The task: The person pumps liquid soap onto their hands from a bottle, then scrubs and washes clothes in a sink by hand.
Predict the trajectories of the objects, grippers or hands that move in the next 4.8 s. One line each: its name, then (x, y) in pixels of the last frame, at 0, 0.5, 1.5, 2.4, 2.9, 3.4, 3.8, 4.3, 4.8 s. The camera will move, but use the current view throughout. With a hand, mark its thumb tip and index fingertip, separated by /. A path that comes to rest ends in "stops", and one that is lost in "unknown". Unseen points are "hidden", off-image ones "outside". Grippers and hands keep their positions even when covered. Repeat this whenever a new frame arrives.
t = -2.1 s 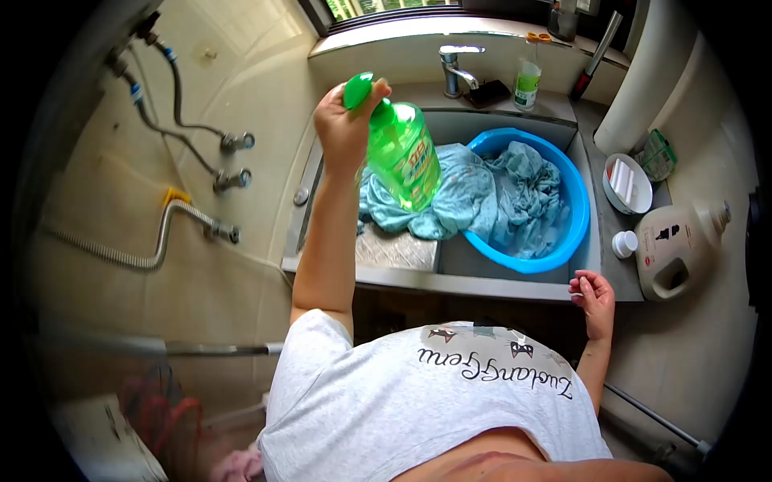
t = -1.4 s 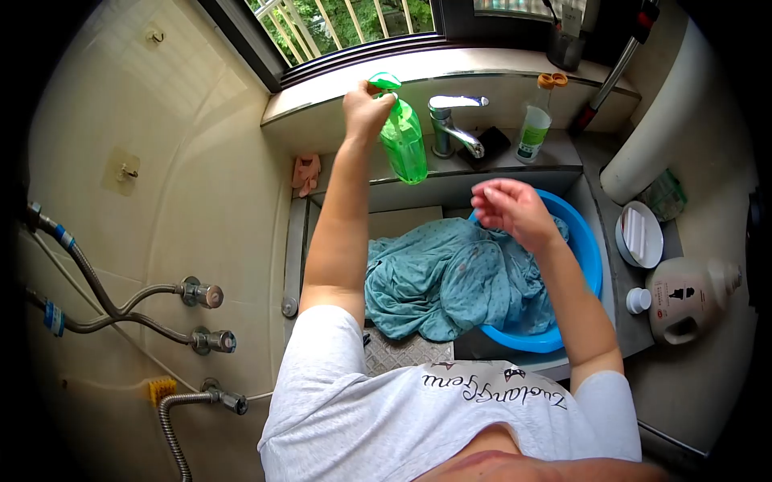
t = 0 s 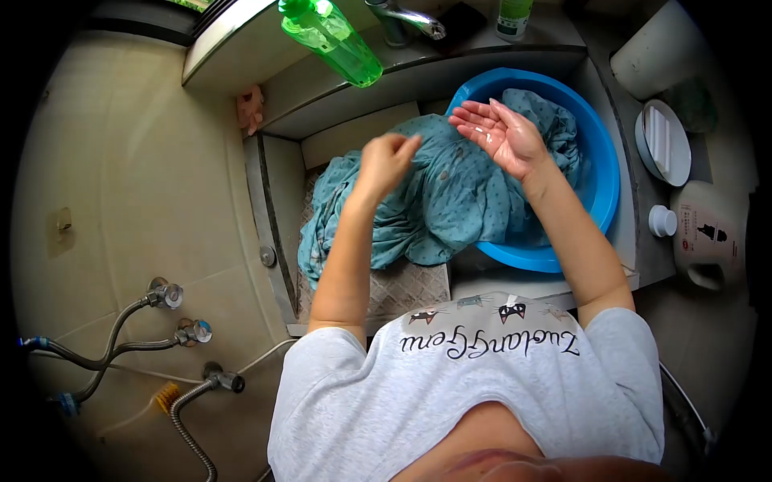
teal patterned garment: (428, 196) (405, 189) (397, 194) (394, 191) (386, 197) (389, 203) (390, 199) (381, 200) (382, 208)
left hand: (419, 141)/(412, 152) (442, 173)/(435, 173) (419, 191)/(429, 183) (398, 193)/(420, 191) (411, 193)/(418, 194) (443, 213)/(437, 208) (430, 187)/(449, 180) (394, 181)/(409, 200) (401, 178)/(422, 166)
right hand: (490, 100)/(463, 106) (496, 138)/(476, 141) (454, 169)/(439, 162) (431, 171)/(438, 167) (444, 170)/(470, 176) (470, 150)/(475, 177) (413, 168)/(433, 181) (379, 239)/(397, 243) (381, 162)/(404, 172)

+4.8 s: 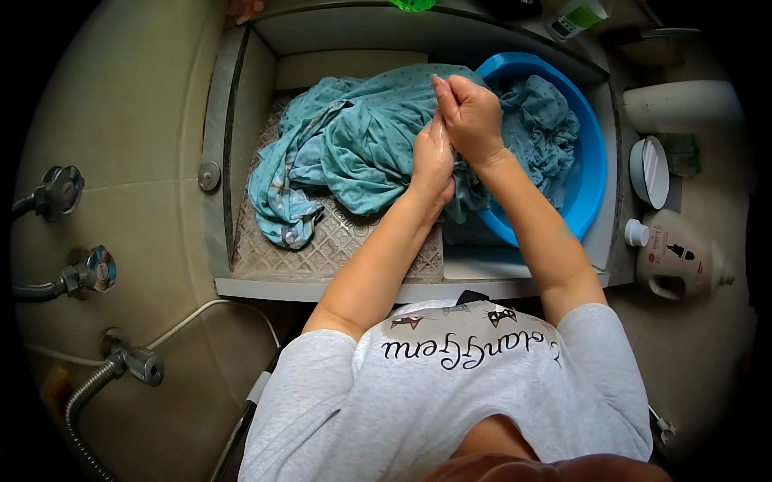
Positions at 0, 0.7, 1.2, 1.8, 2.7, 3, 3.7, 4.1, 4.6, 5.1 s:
left hand: (439, 108)/(459, 107) (425, 102)/(451, 109) (401, 91)/(423, 129) (445, 99)/(459, 119) (413, 98)/(441, 114) (405, 96)/(437, 108) (401, 96)/(441, 106) (406, 104)/(438, 119) (438, 95)/(451, 108) (429, 104)/(450, 110)
right hand: (434, 79)/(451, 101) (429, 85)/(444, 106) (484, 77)/(477, 111) (483, 102)/(486, 126) (418, 90)/(437, 104) (418, 88)/(434, 104) (418, 93)/(437, 109) (427, 78)/(446, 103) (469, 90)/(467, 113) (432, 80)/(452, 99)

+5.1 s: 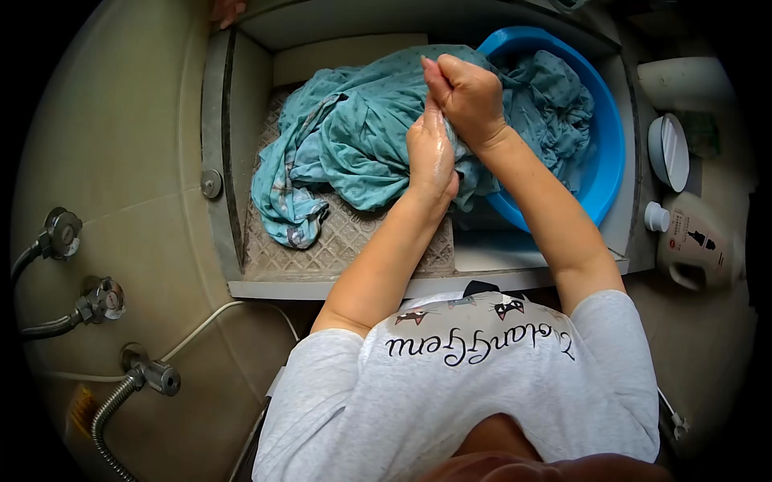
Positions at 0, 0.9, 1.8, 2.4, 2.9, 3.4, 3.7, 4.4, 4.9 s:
left hand: (425, 91)/(451, 95) (415, 83)/(445, 88) (417, 93)/(445, 98) (408, 100)/(441, 109) (453, 89)/(460, 102) (447, 86)/(451, 104) (460, 88)/(463, 105) (433, 97)/(449, 112) (445, 97)/(466, 100)
right hand: (425, 65)/(449, 84) (417, 72)/(442, 88) (399, 113)/(431, 122) (399, 124)/(427, 129) (475, 43)/(478, 77) (471, 121)/(465, 113) (486, 106)/(477, 107) (425, 146)/(449, 145) (435, 65)/(456, 82)

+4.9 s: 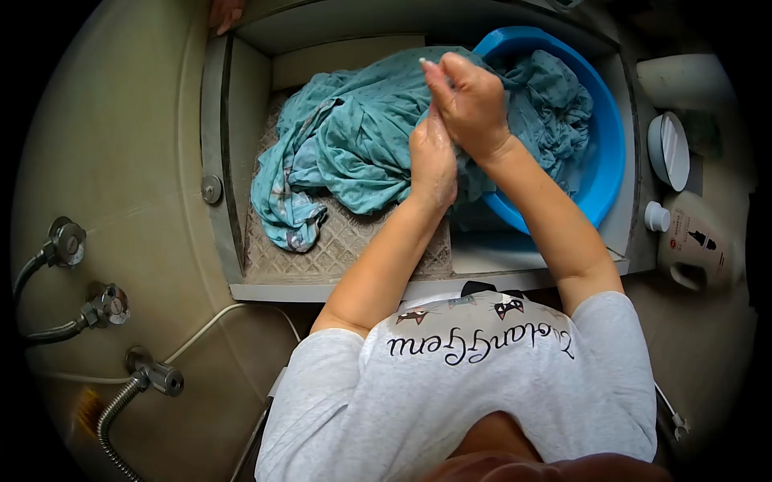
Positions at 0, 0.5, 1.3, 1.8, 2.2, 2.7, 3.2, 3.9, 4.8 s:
teal patterned garment: (372, 133) (411, 113) (387, 112) (377, 119) (406, 116) (395, 103) (378, 119) (371, 126) (365, 127)
left hand: (438, 101)/(460, 103) (421, 109)/(452, 105) (406, 118)/(426, 135) (409, 106)/(432, 103) (389, 118)/(422, 119) (407, 107)/(427, 104) (404, 105)/(435, 98) (404, 96)/(446, 99) (396, 94)/(425, 117)
right hand: (427, 69)/(449, 85) (400, 157)/(429, 158) (383, 149)/(416, 155) (401, 85)/(423, 100) (385, 129)/(405, 142) (390, 93)/(414, 111) (388, 93)/(414, 105) (413, 54)/(433, 71) (413, 94)/(432, 108)

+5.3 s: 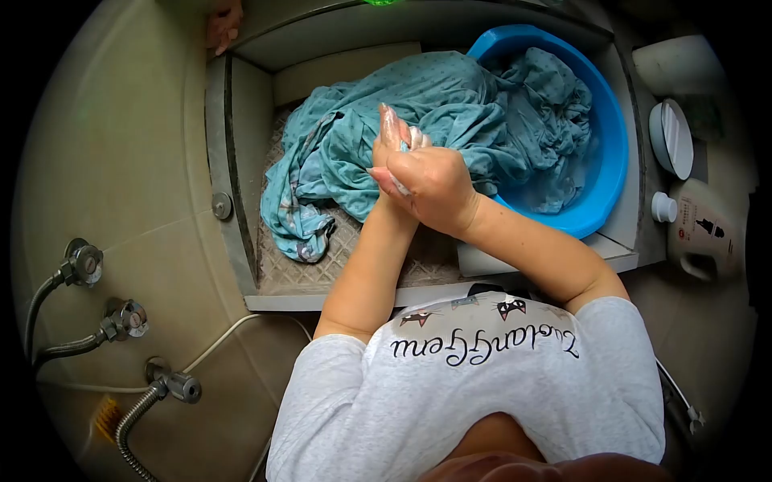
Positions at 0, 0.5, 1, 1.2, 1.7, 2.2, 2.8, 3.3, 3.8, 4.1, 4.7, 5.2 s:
left hand: (375, 117)/(400, 130) (392, 106)/(426, 111) (378, 119)/(412, 126) (402, 108)/(436, 112) (385, 116)/(410, 117) (407, 108)/(436, 112) (426, 110)/(442, 111) (403, 100)/(428, 106) (381, 113)/(401, 129) (379, 117)/(406, 112) (398, 110)/(425, 115) (375, 123)/(397, 126)
right hand: (384, 164)/(391, 155) (396, 101)/(421, 111) (378, 160)/(391, 148) (403, 99)/(429, 111) (382, 167)/(408, 169) (409, 99)/(430, 109) (428, 75)/(431, 105) (451, 116)/(443, 118) (383, 181)/(411, 187) (391, 158)/(414, 163) (402, 103)/(419, 112) (378, 182)/(399, 179)

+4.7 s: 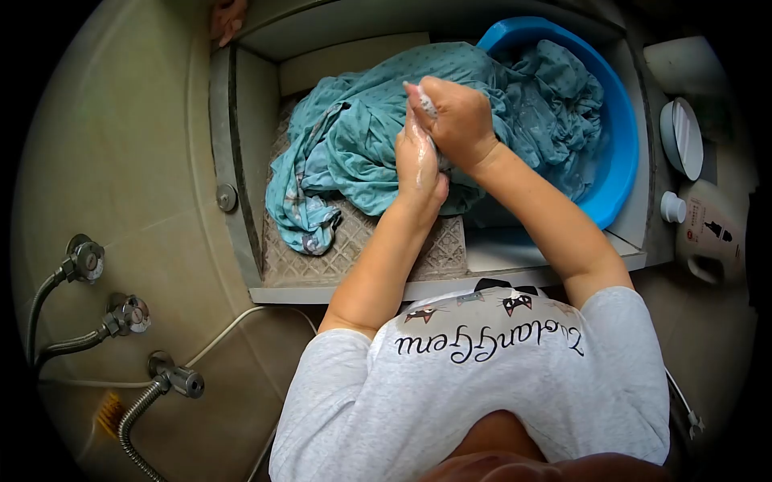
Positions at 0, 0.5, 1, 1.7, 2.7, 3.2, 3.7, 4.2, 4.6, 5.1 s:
left hand: (406, 101)/(434, 106) (383, 114)/(405, 117) (406, 106)/(431, 101) (407, 100)/(439, 93) (432, 93)/(443, 122) (427, 93)/(435, 119) (425, 92)/(434, 119) (401, 89)/(420, 116) (390, 108)/(419, 112) (401, 100)/(438, 107)
right hand: (411, 94)/(428, 104) (386, 174)/(407, 172) (410, 89)/(434, 102) (412, 87)/(436, 99) (459, 119)/(456, 120) (449, 149)/(453, 145) (454, 137)/(455, 128) (453, 107)/(453, 115) (395, 144)/(413, 150) (405, 97)/(426, 111)

